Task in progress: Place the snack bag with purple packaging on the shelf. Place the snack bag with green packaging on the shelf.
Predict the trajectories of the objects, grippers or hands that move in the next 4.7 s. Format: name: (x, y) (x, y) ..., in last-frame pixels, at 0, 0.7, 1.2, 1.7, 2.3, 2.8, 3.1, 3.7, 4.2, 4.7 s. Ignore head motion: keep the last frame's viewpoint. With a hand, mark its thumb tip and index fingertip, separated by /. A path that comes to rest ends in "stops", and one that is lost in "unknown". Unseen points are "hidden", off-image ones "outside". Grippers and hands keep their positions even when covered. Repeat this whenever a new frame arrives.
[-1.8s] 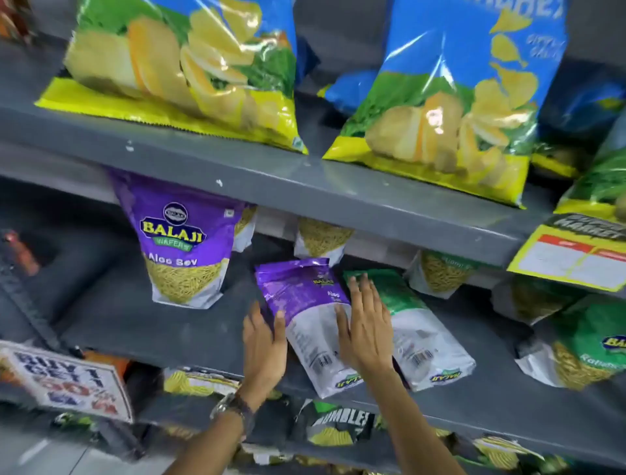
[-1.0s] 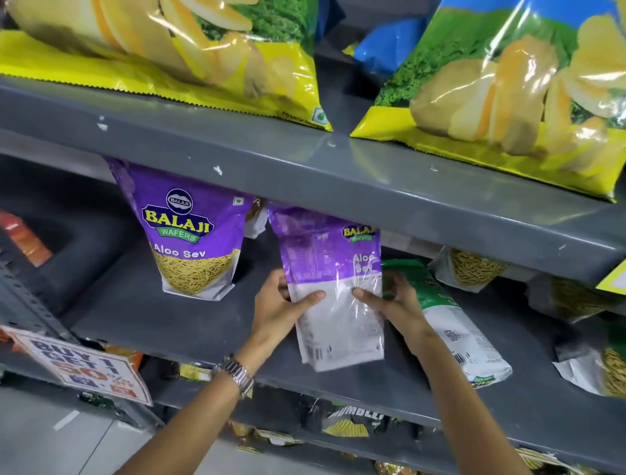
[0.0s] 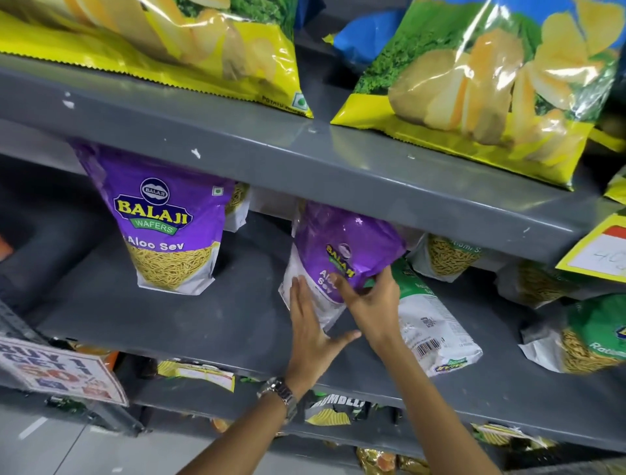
purple Aloo Sev snack bag: (337, 262) (323, 256) (328, 259) (322, 262) stops
green Ratlami Sev snack bag: (428, 318) (428, 318) (428, 318) (428, 318) (420, 316) (487, 304) (500, 308) (536, 316) (518, 319) (504, 305)
left hand: (365, 329)/(301, 276) (284, 283)/(269, 250) (312, 299)/(289, 263) (306, 297)/(270, 266) (413, 306)/(402, 308) (464, 310)/(445, 282) (456, 316)/(433, 281) (534, 390)/(474, 316) (518, 355)/(486, 302) (455, 320)/(436, 280)
right hand: (330, 276)/(355, 268) (337, 269)/(358, 243) (335, 272)/(366, 257) (379, 272)/(396, 262) (436, 312)/(437, 317) (483, 334)/(491, 305) (524, 319)/(523, 294) (540, 313)/(564, 290) (548, 322)/(567, 297) (530, 321)/(544, 296)

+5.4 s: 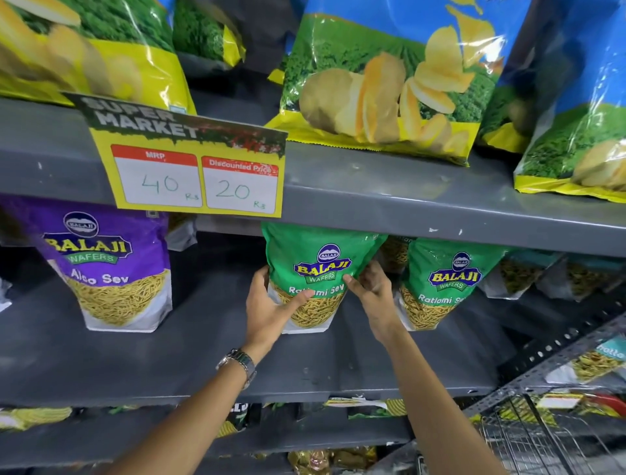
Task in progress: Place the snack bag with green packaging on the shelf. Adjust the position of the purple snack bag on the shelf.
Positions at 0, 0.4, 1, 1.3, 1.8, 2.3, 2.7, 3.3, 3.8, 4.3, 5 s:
purple Aloo Sev snack bag: (100, 259) (100, 259) (100, 259) (100, 259) (100, 259) (100, 259) (100, 259) (100, 259) (100, 259) (111, 258) (77, 295)
green Ratlami Sev snack bag: (317, 274) (317, 274) (317, 274) (317, 274) (317, 274) (317, 274) (321, 276) (340, 313) (346, 323) stops
green Ratlami Sev snack bag: (446, 282) (446, 282) (443, 287) (452, 299) (473, 324) (478, 334) stops
left hand: (313, 294)/(278, 266) (343, 343)/(323, 321) (421, 273)/(410, 276) (423, 289)/(422, 288) (449, 316)/(444, 312) (275, 322)/(252, 317) (275, 282)/(279, 282) (280, 326)/(290, 320) (224, 335)/(224, 317) (68, 283)/(82, 283) (43, 343)/(57, 332)
right hand: (344, 279)/(351, 259) (429, 303)/(446, 296) (466, 280)/(464, 274) (478, 296)/(473, 291) (506, 327)/(499, 326) (369, 332)/(370, 322) (349, 286)/(340, 282) (372, 333)/(366, 326) (322, 384)/(343, 371) (169, 274)/(160, 273) (148, 327)/(139, 326)

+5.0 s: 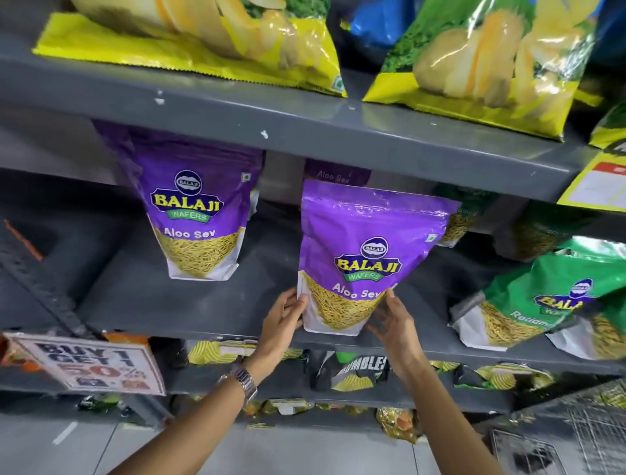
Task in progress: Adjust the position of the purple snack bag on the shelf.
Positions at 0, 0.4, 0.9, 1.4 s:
purple Aloo Sev snack bag: (190, 206) (190, 206) (190, 206) (199, 216)
left hand: (304, 298)/(305, 290) (287, 298)/(284, 282) (152, 236)/(141, 229) (153, 248)/(159, 243)
right hand: (385, 292)/(370, 290) (391, 316)/(396, 310) (243, 253)/(255, 243) (232, 246)/(227, 247)

